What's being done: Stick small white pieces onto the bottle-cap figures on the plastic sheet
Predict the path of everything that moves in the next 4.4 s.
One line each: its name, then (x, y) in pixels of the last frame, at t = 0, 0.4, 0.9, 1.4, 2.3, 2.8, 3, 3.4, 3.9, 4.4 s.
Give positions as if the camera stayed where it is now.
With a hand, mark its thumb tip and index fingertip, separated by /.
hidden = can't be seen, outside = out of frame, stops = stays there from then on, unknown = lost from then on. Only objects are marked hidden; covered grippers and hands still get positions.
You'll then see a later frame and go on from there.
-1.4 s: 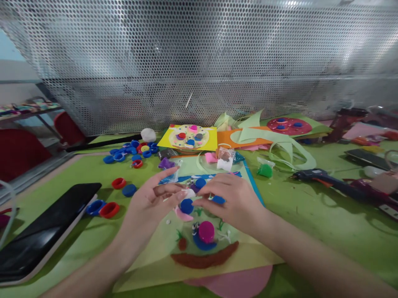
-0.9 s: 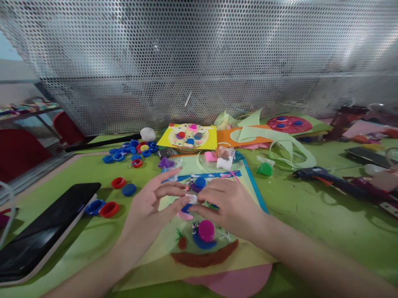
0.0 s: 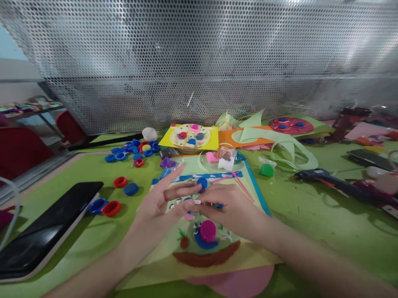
left hand: (195, 195)/(181, 166) (192, 191)/(186, 169) (197, 199)/(188, 171) (196, 192)/(189, 176) (199, 194)/(199, 185) (191, 191)/(199, 191) (188, 186)/(197, 188) (186, 187)/(196, 185) (192, 190)/(190, 180) (197, 195)/(186, 177)
right hand: (192, 208)/(198, 218) (192, 202)/(205, 210) (196, 204)/(202, 211) (194, 202)/(197, 213) (194, 211)/(188, 191) (198, 208)/(185, 202) (199, 208)/(187, 205) (202, 207)/(190, 205) (200, 207)/(189, 207) (199, 203)/(190, 182)

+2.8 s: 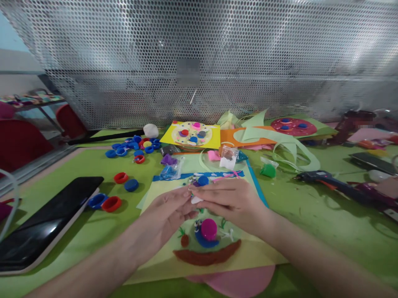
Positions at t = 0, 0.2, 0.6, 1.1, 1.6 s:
left hand: (193, 189)/(201, 189) (190, 184)/(199, 186) (188, 184)/(198, 183) (195, 187)/(191, 177) (200, 192)/(188, 174)
right hand: (200, 206)/(187, 199) (201, 206)/(189, 203) (204, 205)/(192, 202) (203, 205)/(191, 205) (201, 201)/(192, 180)

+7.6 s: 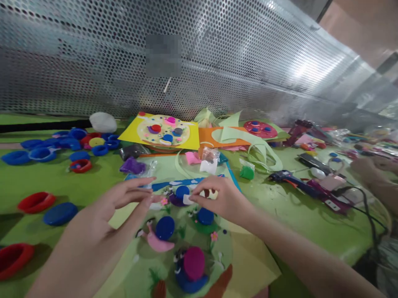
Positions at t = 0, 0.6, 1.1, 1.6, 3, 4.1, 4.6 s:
small white clay piece: (187, 199) (177, 211) (175, 213) (176, 211) (182, 202) stops
left hand: (150, 198)/(145, 186) (171, 211)/(165, 181) (173, 207)/(163, 176) (172, 208)/(161, 175) (167, 224)/(172, 177) (160, 223)/(164, 175) (164, 225)/(168, 176)
right hand: (191, 196)/(192, 199) (180, 211)/(181, 214) (180, 213)/(180, 215) (181, 210)/(179, 210) (187, 201)/(189, 202) (188, 204)/(181, 198) (186, 204)/(179, 197)

